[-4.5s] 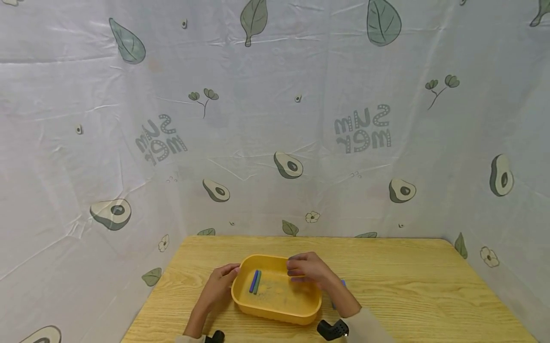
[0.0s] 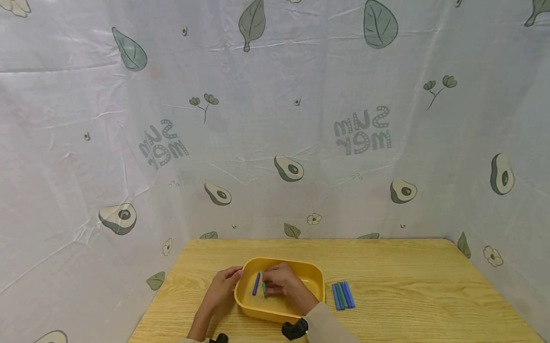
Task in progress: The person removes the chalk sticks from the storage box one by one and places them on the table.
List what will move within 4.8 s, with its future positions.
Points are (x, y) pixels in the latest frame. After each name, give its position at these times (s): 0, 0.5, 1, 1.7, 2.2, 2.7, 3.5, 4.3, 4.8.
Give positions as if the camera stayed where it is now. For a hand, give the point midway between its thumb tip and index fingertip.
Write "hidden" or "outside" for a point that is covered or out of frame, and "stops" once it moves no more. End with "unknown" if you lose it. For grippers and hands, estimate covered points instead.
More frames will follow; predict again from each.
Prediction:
green chalk stick: (264, 285) (266, 282) (269, 278) (278, 278) (282, 279) (290, 279) (304, 277) (326, 277) (342, 281)
right hand: (267, 276) (270, 276) (274, 274) (282, 273) (286, 273) (293, 271) (308, 269) (330, 270) (345, 274)

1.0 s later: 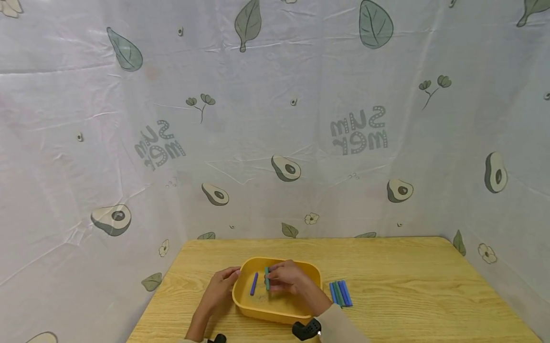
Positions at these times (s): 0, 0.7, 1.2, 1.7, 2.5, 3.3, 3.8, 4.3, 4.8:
green chalk stick: (267, 278) (276, 278) (280, 279) (288, 278) (302, 276) (324, 276) (339, 280) (349, 282) (350, 289)
right hand: (272, 274) (280, 273) (283, 273) (291, 270) (305, 269) (327, 269) (343, 273) (354, 276) (355, 281)

